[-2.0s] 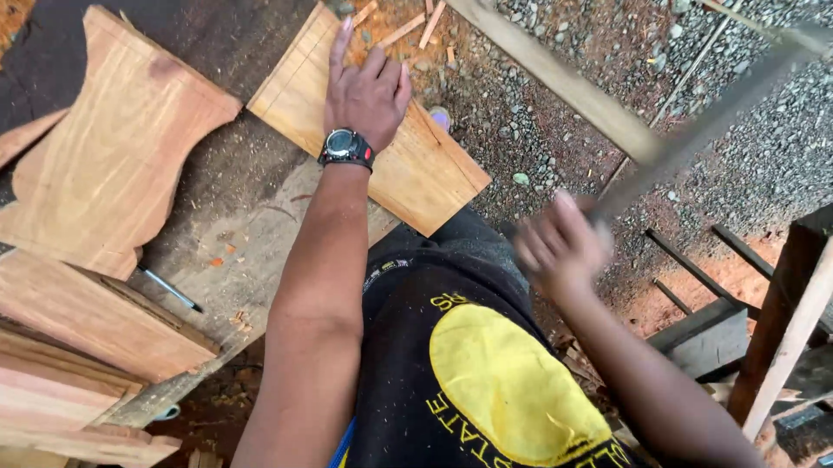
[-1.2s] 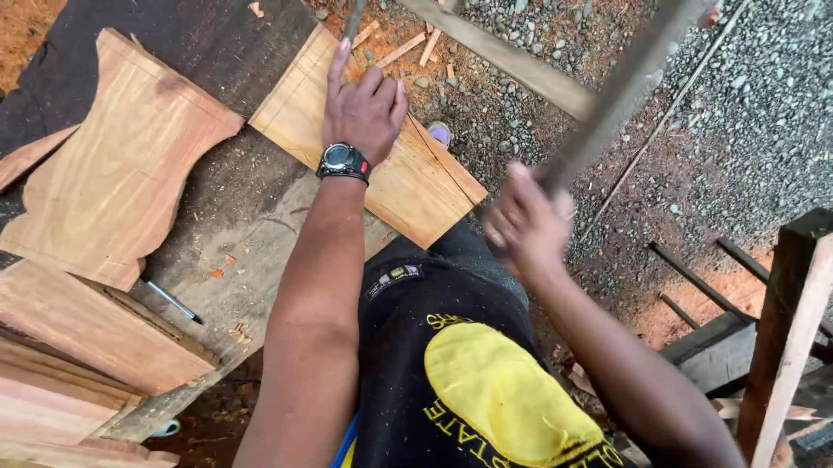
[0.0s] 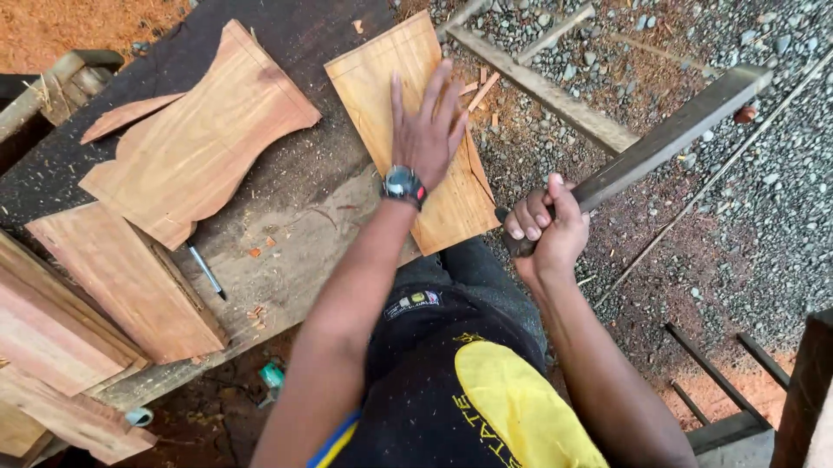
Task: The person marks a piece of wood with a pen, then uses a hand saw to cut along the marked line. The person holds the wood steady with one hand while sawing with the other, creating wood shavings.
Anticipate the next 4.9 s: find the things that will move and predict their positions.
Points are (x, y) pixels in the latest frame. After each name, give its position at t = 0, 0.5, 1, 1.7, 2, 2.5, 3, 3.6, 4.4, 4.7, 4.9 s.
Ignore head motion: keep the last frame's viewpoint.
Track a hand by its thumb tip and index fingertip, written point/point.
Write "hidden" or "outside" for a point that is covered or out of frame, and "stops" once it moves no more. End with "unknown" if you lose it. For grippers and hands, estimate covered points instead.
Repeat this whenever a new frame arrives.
wooden frame hand saw: (657, 146) (762, 249) (631, 149) (650, 174) (765, 320) (745, 285) (658, 205) (661, 185) (787, 323) (628, 168) (704, 237)
left hand: (470, 112)/(463, 80) (466, 131)/(470, 104) (464, 127)/(469, 117) stops
right hand: (550, 177)/(550, 206) (639, 269)/(624, 341) (544, 175)/(532, 207) (560, 191)/(554, 239) (714, 409)/(691, 467) (714, 386)/(705, 462) (571, 218)/(566, 262) (565, 209)/(563, 221) (755, 448)/outside (538, 190)/(536, 226) (590, 253)/(593, 308)

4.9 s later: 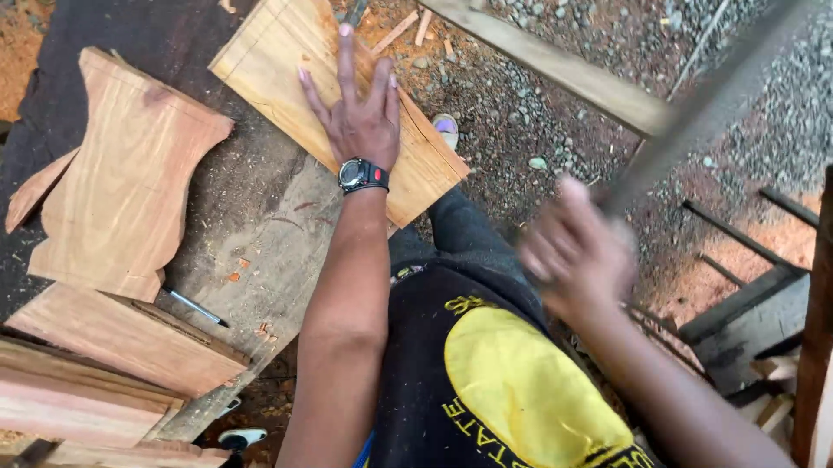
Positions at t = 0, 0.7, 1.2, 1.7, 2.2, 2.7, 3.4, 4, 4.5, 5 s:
wooden frame hand saw: (683, 130) (807, 240) (592, 84) (573, 79) (710, 177) (794, 213) (807, 217) (792, 205) (796, 206) (677, 118)
right hand: (562, 185)/(578, 243) (675, 285)/(695, 360) (503, 144)/(515, 179) (492, 137)/(500, 172) (601, 218)/(609, 270) (796, 369)/(791, 433) (674, 289)/(687, 338) (714, 300)/(722, 373) (719, 306)/(732, 373) (562, 191)/(575, 237)

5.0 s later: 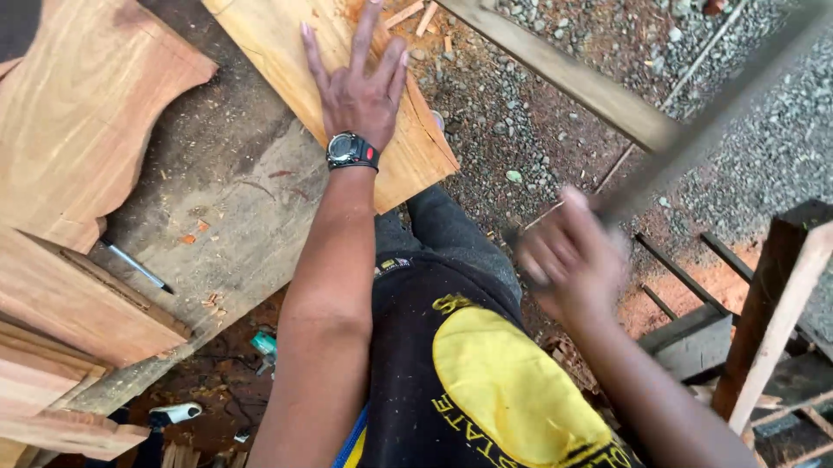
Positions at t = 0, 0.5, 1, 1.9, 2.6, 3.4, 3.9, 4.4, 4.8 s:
light wooden board with marked lines: (333, 74) (332, 86) (339, 85) (340, 85) (349, 93) stops
wooden frame hand saw: (690, 143) (578, 79) (622, 121) (798, 228) (808, 228) (713, 179) (550, 53) (796, 235) (688, 155)
left hand: (406, 53)/(405, 43) (403, 59)/(406, 46) (403, 54)/(403, 38) (405, 54)/(404, 41) (403, 54)/(404, 40) (405, 59)/(400, 37) (411, 81)/(358, 44) (415, 82)/(359, 45) (409, 77)/(358, 46)
right hand: (566, 198)/(571, 245) (495, 137)/(497, 157) (519, 167)/(525, 201) (657, 273)/(670, 336) (781, 366)/(760, 415) (590, 222)/(598, 257) (469, 116)/(484, 142) (738, 337)/(739, 397) (570, 209)/(579, 246)

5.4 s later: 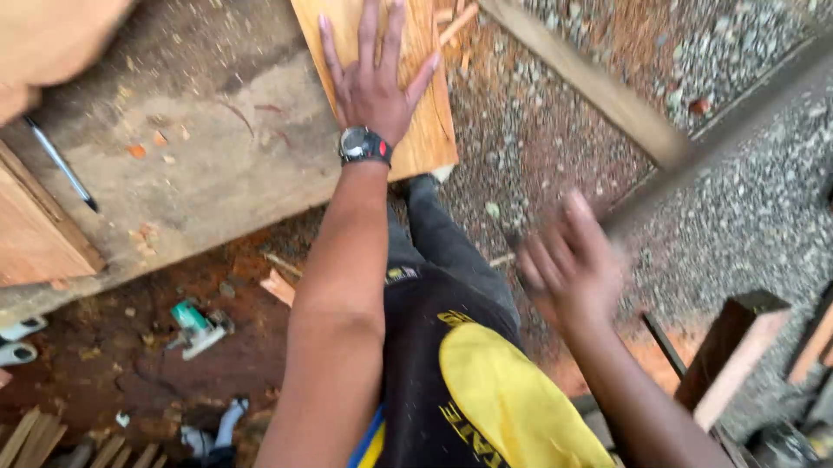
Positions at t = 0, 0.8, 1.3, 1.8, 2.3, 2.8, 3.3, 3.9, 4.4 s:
light wooden board with marked lines: (371, 55) (379, 72) (383, 74) (381, 75) (380, 59) (375, 58) (373, 43) (369, 16) (365, 15)
wooden frame hand saw: (696, 159) (818, 275) (764, 223) (634, 113) (676, 164) (823, 325) outside (760, 210) (668, 144)
right hand: (569, 202)/(572, 249) (762, 390)/(749, 436) (629, 250)/(636, 316) (546, 149)/(540, 189) (573, 189)/(569, 228) (693, 341)/(686, 385) (697, 336)/(682, 378) (627, 253)/(626, 301) (568, 189)/(558, 217)

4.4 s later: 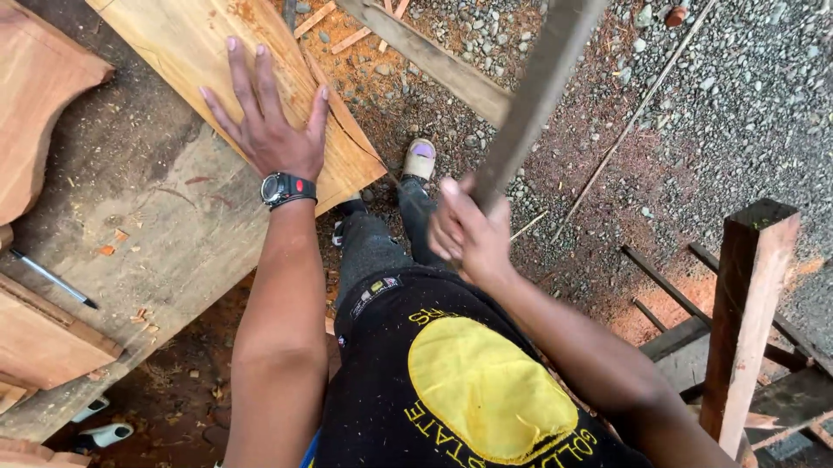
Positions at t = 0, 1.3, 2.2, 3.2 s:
light wooden board with marked lines: (241, 81) (251, 88) (291, 116) (308, 124)
wooden frame hand saw: (527, 117) (522, 219) (523, 272) (544, 195)
left hand: (327, 80)/(261, 48) (249, 155)/(313, 83) (325, 198)/(359, 112) (359, 163)/(264, 147)
right hand: (445, 190)/(454, 216) (502, 272)/(506, 283) (500, 296)/(507, 296) (530, 242)/(539, 244)

